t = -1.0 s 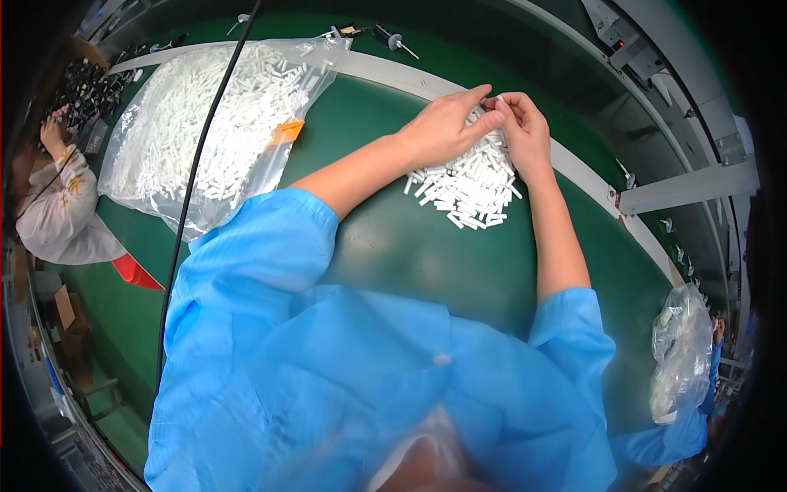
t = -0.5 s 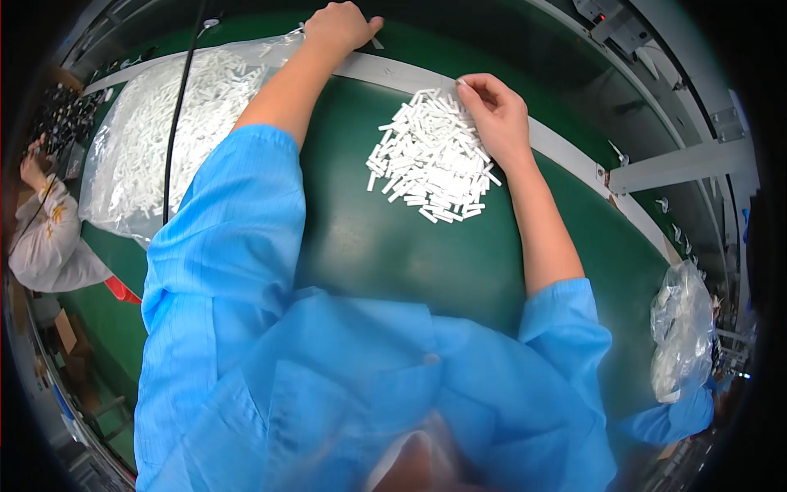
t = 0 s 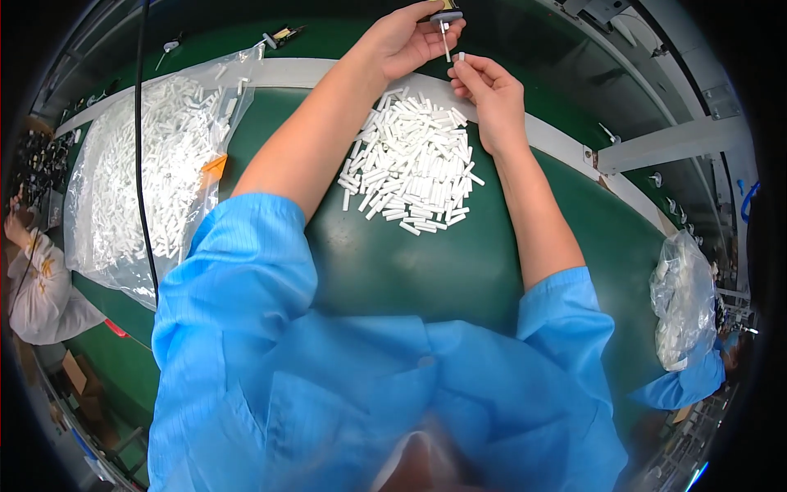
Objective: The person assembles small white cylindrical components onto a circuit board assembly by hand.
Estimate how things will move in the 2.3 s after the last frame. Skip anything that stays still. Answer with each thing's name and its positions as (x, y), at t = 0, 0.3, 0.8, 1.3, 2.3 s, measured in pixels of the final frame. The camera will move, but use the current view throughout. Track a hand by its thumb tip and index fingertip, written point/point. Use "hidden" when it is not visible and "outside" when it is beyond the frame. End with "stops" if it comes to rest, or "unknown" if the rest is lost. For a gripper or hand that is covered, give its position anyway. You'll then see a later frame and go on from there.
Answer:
small electrical assembly with gray disc and metal rod: (445, 17) (463, 29) (402, 11) (412, 15) (447, 20)
small white cylindrical sleeve: (461, 57) (463, 55) (466, 52) (443, 51) (460, 38)
left hand: (437, 1)/(450, 11) (445, 9)/(457, 16) outside outside/(422, 3) (444, 15)/(451, 16)
right hand: (457, 64)/(453, 58) (480, 57)/(473, 50) (461, 59)/(457, 54) (441, 56)/(439, 56) (461, 50)/(466, 45)

